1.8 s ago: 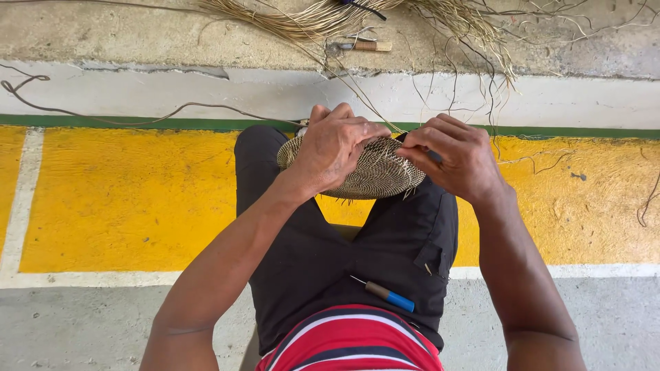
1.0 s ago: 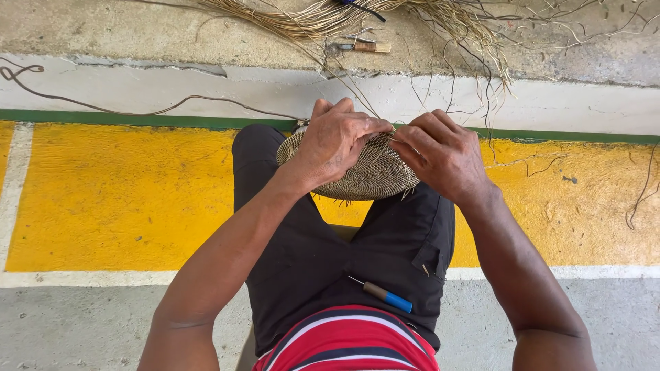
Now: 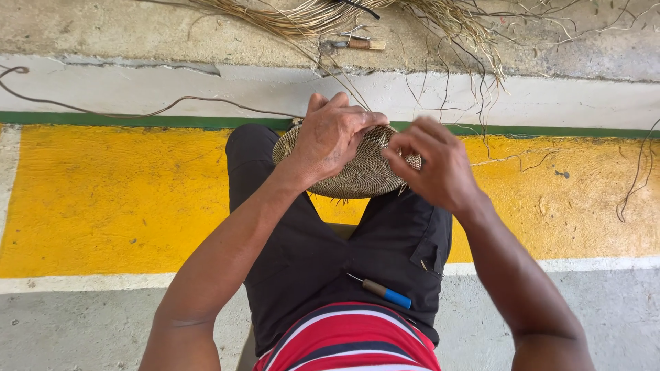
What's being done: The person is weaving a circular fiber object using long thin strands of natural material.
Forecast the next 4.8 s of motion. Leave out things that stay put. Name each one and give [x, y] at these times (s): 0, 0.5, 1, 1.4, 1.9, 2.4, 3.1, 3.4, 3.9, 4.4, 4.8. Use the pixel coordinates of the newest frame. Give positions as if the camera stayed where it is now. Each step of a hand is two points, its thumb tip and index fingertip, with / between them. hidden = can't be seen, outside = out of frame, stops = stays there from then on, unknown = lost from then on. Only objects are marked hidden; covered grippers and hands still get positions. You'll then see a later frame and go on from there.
blue-handled awl: [385, 293] [378, 290] [397, 189] [388, 195] [386, 194] [388, 204] [384, 195] [384, 199] [376, 187] [373, 185] [371, 184]
long dark vine strand: [153, 113] [143, 140] [139, 154] [142, 157] [136, 171] [135, 167] [135, 173] [133, 178] [132, 174] [132, 177] [133, 170]
thin pale fiber strand: [366, 107] [384, 122] [377, 137] [376, 137] [374, 137] [379, 139] stops
left hand: [366, 134]/[386, 122] [365, 133]/[378, 121] [371, 158]/[366, 147] [371, 161]/[368, 152] [367, 163]/[361, 150] [368, 165]/[363, 151] [364, 167]/[355, 150] [364, 169]/[356, 153] [361, 172]/[349, 155] [361, 170]/[348, 149] [363, 169]/[348, 148]
right hand: [389, 158]/[395, 152] [374, 295]/[370, 275] [386, 190]/[388, 164] [385, 188]/[379, 169] [385, 194]/[376, 166] [390, 191]/[376, 170] [385, 194]/[374, 166] [381, 188]/[370, 168] [375, 188]/[366, 165] [371, 187]/[363, 163] [369, 189]/[360, 164]

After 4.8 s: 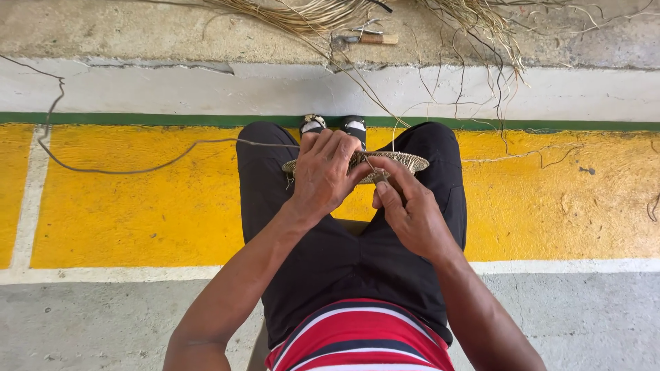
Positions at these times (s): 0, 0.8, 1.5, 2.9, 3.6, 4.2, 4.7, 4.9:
oval woven fiber mat: [356, 167] [354, 167] [355, 167] [354, 165] [356, 163] [358, 163] [367, 179] [370, 180]
blue-handled awl: [382, 182] [378, 185] [381, 187] [373, 185] [371, 182] [368, 235] [395, 296] [395, 296]
long dark vine strand: [146, 170] [151, 175] [149, 172] [149, 176] [153, 175] [152, 180] [157, 195] [156, 197]
thin pale fiber strand: [394, 134] [395, 137] [396, 137] [394, 133] [398, 132] [398, 134] [397, 163] [392, 163]
left hand: [374, 166]/[358, 145] [357, 165]/[345, 151] [359, 165]/[349, 155] [353, 159]/[343, 145] [350, 154]/[344, 144] [355, 157]/[350, 139] [382, 184]/[381, 173] [378, 182]/[377, 170]
right hand: [380, 187]/[371, 161] [376, 188]/[368, 162] [377, 192]/[373, 166] [372, 187]/[363, 159] [367, 182]/[360, 155] [379, 246]/[373, 217] [422, 214]/[425, 202] [409, 187]/[415, 167]

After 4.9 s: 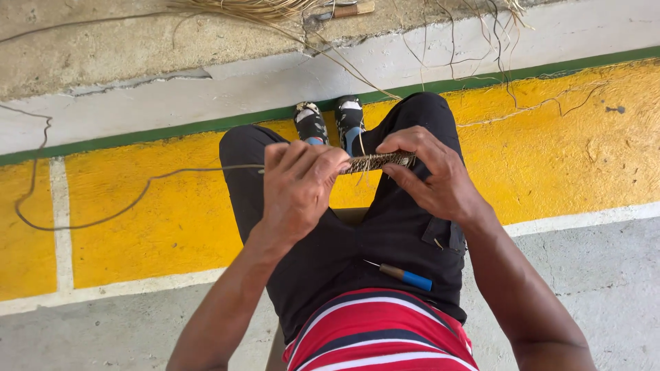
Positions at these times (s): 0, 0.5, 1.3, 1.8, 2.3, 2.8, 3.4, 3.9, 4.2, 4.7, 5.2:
oval woven fiber mat: [342, 165] [334, 183] [332, 154] [332, 149] [322, 150] [325, 149] [327, 151] [326, 151] [325, 151] [330, 151] [332, 154]
long dark vine strand: [115, 215] [117, 234] [115, 116] [116, 90] [116, 107] [118, 110] [122, 111] [120, 111] [120, 110] [114, 119] [121, 131]
thin pale fiber strand: [361, 144] [364, 219] [363, 93] [375, 73] [375, 122] [374, 98] [377, 101] [377, 106] [372, 111] [364, 89] [357, 90]
left hand: [350, 167]/[346, 155] [327, 215]/[323, 204] [352, 124]/[359, 112] [358, 119]/[356, 116] [348, 110]/[364, 105] [348, 109]/[362, 99] [348, 112]/[364, 101] [349, 111]/[365, 102] [351, 112]/[366, 104] [351, 119]/[366, 111] [350, 117]/[359, 108]
right hand: [387, 167]/[388, 145] [374, 218]/[365, 207] [377, 115]/[375, 106] [373, 78]/[377, 91] [394, 137]/[388, 135] [376, 112]/[379, 105] [373, 110]/[381, 106] [370, 114]/[380, 114] [363, 120]/[373, 118] [375, 111]/[370, 104] [374, 69]/[369, 68]

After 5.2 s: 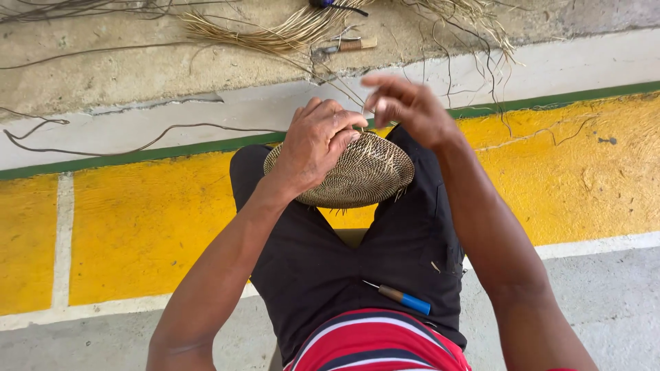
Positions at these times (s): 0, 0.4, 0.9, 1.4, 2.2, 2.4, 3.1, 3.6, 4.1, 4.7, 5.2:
long dark vine strand: [146, 146] [149, 134] [146, 134] [146, 129] [145, 134] [150, 134] [151, 145] [148, 129] [150, 139] stops
thin pale fiber strand: [364, 109] [352, 96] [364, 108] [367, 119] [363, 110] [369, 114] [355, 100] [362, 105] [365, 115] [355, 110] [358, 104]
left hand: [357, 135]/[366, 126] [352, 134]/[360, 129] [354, 136]/[365, 129] [354, 136]/[367, 127] [355, 139]/[372, 131] [356, 144]/[372, 136] [357, 140]/[354, 137] [346, 139]/[355, 132] [347, 139]/[362, 129] [350, 142]/[362, 131] [351, 145]/[368, 134]
right hand: [380, 90]/[376, 89] [353, 93]/[376, 109] [373, 109]/[393, 124] [377, 139]/[379, 129] [388, 118]/[377, 115] [377, 129]/[364, 127] [362, 99]/[375, 118] [368, 116]/[369, 126] [373, 143]/[376, 131] [362, 147]/[373, 122] [372, 125]/[361, 120]

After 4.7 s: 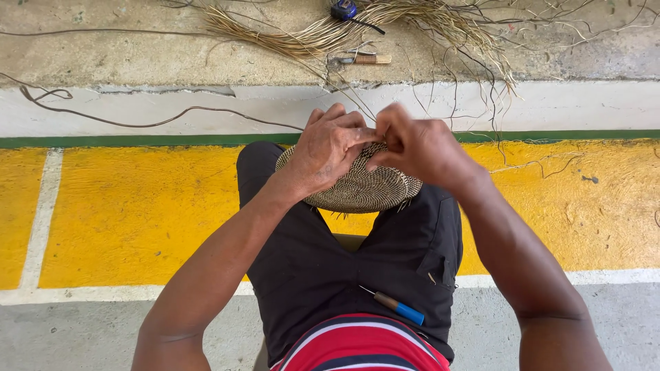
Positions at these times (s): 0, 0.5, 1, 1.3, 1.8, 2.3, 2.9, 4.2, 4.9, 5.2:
long dark vine strand: [168, 121] [170, 124] [178, 126] [179, 128] [174, 115] [176, 116] [177, 123] [185, 126] [206, 90] [179, 82]
left hand: [364, 150]/[378, 141] [366, 152]/[384, 144] [369, 146]/[367, 144] [363, 144]/[367, 143] [362, 144]/[375, 138] [365, 143]/[380, 136] [365, 154]/[382, 147] [362, 150]/[359, 145] [354, 158]/[347, 144] [360, 151]/[358, 141]
right hand: [375, 156]/[388, 134] [386, 137]/[375, 130] [378, 117]/[392, 127] [379, 118]/[391, 126] [386, 152]/[378, 141] [384, 147]/[389, 141] [385, 140]/[374, 134] [373, 138]/[374, 141] [375, 159]/[369, 148] [377, 158]/[374, 147]

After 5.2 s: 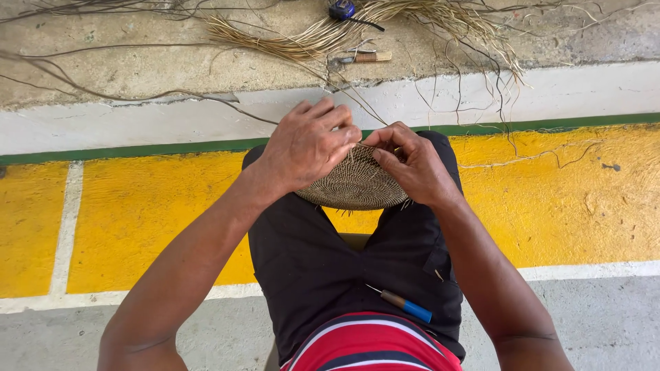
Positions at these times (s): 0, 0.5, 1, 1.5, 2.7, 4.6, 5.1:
oval woven fiber mat: [349, 175] [350, 179] [355, 170] [353, 177] [347, 184] [334, 161] [335, 161]
blue-handled awl: [405, 304] [405, 304] [397, 304] [393, 225] [387, 216] [369, 182] [366, 181]
long dark vine strand: [170, 93] [171, 131] [179, 148] [165, 169] [165, 193] [160, 163] [162, 167]
thin pale fiber strand: [376, 121] [377, 123] [380, 127] [389, 128] [391, 129] [356, 96] [356, 103]
left hand: [354, 150]/[352, 139] [357, 149]/[357, 128] [359, 127]/[358, 126] [363, 150]/[363, 145] [364, 172]/[365, 163] [355, 148]/[356, 135] [353, 147]/[346, 131]
right hand: [373, 156]/[369, 145] [374, 156]/[371, 145] [391, 311]/[388, 293] [387, 214]/[390, 185] [379, 204]/[383, 184] outside [357, 138]/[359, 132]

